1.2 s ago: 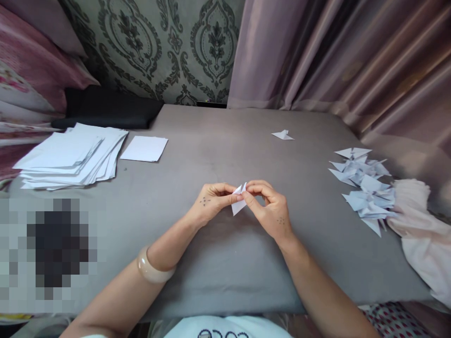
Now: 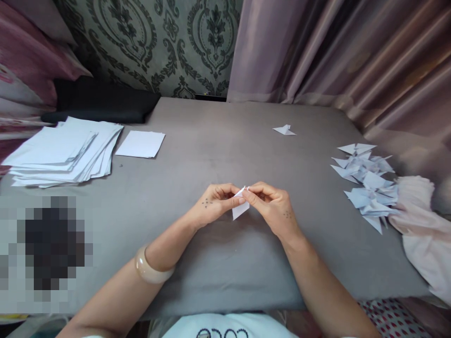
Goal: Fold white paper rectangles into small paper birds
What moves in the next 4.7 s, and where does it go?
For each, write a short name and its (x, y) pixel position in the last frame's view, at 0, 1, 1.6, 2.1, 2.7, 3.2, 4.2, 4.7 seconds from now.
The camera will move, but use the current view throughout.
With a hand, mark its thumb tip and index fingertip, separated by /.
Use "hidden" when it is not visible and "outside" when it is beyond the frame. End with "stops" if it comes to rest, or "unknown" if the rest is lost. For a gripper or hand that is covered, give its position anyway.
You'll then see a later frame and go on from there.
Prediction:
folded white paper bird: (240, 204) (243, 207) (243, 210) (235, 195) (238, 191) (235, 190) (232, 182) (227, 182)
left hand: (248, 200)/(248, 201) (250, 199)/(248, 203) (250, 202)/(248, 205) (238, 186)/(237, 191) (239, 189)/(236, 191) (232, 185)/(234, 184) (234, 182)/(231, 185) (231, 182)/(224, 179)
right hand: (244, 193)/(244, 196) (248, 192)/(251, 198) (247, 190)/(247, 199) (239, 192)/(239, 198) (243, 188)/(243, 196) (243, 189)/(239, 187) (234, 190)/(234, 198) (245, 190)/(241, 180)

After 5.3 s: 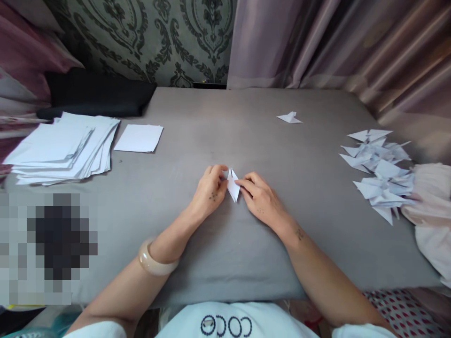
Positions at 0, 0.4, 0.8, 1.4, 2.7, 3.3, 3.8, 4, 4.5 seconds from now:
left hand: (224, 183)/(230, 175) (226, 189)/(232, 187) (227, 184)/(228, 187) (226, 183)/(227, 185) (226, 186)/(233, 187) (217, 183)/(226, 182) (226, 185)/(226, 179) (226, 186)/(229, 180) (231, 186)/(231, 186)
right hand: (243, 188)/(233, 183) (241, 189)/(234, 186) (241, 184)/(237, 185) (240, 182)/(239, 185) (249, 179)/(244, 178) (242, 188)/(233, 187) (242, 188)/(239, 180) (243, 188)/(238, 183) (243, 187)/(238, 185)

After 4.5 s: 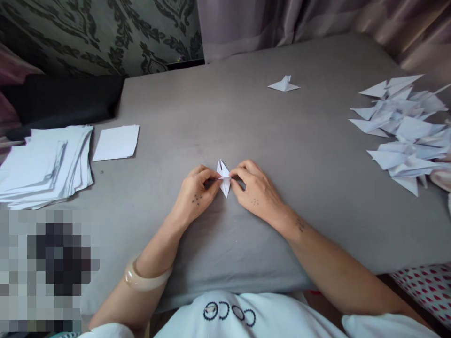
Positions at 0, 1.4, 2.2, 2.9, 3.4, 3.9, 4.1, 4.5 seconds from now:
left hand: (220, 180)/(221, 180) (214, 177)/(216, 178) (209, 191)/(220, 186) (220, 183)/(225, 178) (219, 170)/(220, 172) (220, 174)/(222, 174) (225, 181)/(221, 174) (220, 181)/(222, 180)
right hand: (234, 179)/(228, 178) (228, 179)/(219, 175) (236, 176)/(219, 172) (244, 177)/(230, 176) (242, 169)/(235, 159) (229, 176)/(232, 174) (230, 178)/(231, 174) (233, 178)/(233, 178)

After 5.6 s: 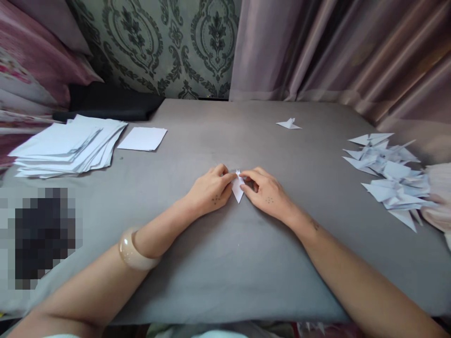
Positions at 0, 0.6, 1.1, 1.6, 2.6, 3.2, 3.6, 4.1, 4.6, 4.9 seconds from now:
folded white paper bird: (238, 187) (238, 186) (239, 180) (238, 179) (238, 178) (238, 178) (238, 177) (238, 176) (237, 179) (237, 187)
left hand: (231, 184)/(238, 176) (227, 190)/(237, 186) (234, 185)/(234, 188) (233, 182)/(233, 184) (232, 182)/(230, 185) (231, 181)/(231, 181) (230, 191)/(233, 192) (228, 192)/(234, 193) (220, 182)/(231, 180) (226, 185)/(234, 182)
right hand: (243, 185)/(237, 179) (246, 191)/(241, 191) (247, 188)/(245, 190) (244, 182)/(244, 189) (243, 181)/(247, 190) (244, 183)/(249, 185) (247, 188)/(238, 187) (249, 192)/(239, 190) (254, 184)/(241, 179) (245, 191)/(238, 194)

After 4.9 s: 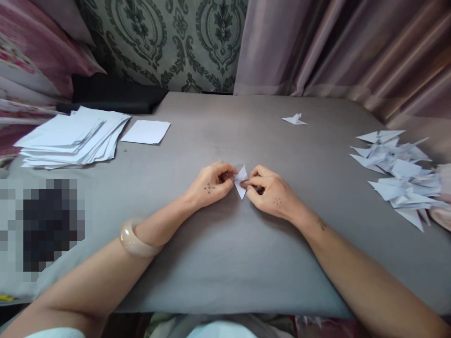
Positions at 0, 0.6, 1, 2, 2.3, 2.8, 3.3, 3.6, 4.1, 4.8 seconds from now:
left hand: (230, 180)/(238, 177) (238, 182)/(242, 182) (237, 177)/(239, 178) (237, 178)/(238, 171) (225, 171)/(230, 163) (238, 177)/(234, 166) (254, 178)/(249, 171) (252, 176)/(247, 171) (245, 173)/(245, 173) (243, 171)/(244, 175)
right hand: (249, 187)/(242, 189) (243, 187)/(243, 178) (247, 179)/(243, 182) (248, 179)/(245, 175) (265, 168)/(261, 160) (264, 167)/(260, 159) (263, 168)/(260, 164) (260, 172)/(254, 170) (253, 174)/(248, 172) (245, 162)/(247, 173)

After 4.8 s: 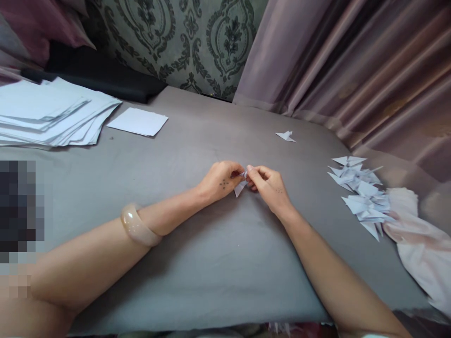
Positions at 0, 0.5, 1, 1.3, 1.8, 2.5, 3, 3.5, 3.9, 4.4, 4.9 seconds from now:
folded white paper bird: (242, 184) (242, 185) (242, 185) (241, 185) (240, 184) (241, 183) (241, 183) (240, 185) (239, 181) (239, 170) (238, 171)
left hand: (243, 176)/(242, 181) (242, 176)/(244, 179) (243, 176)/(245, 178) (244, 176)/(245, 179) (245, 176)/(245, 179) (245, 177)/(246, 179) (246, 176)/(246, 179) (244, 175)/(244, 178) (240, 180)/(239, 173) (242, 177)/(228, 179) (228, 172)/(229, 172)
right hand: (248, 167)/(246, 178) (245, 172)/(244, 180) (246, 175)/(248, 179) (247, 176)/(252, 179) (248, 177)/(252, 180) (248, 178)/(255, 181) (249, 179)/(250, 183) (248, 178)/(248, 181) (254, 178)/(249, 177) (258, 176)/(256, 171) (246, 183)/(243, 181)

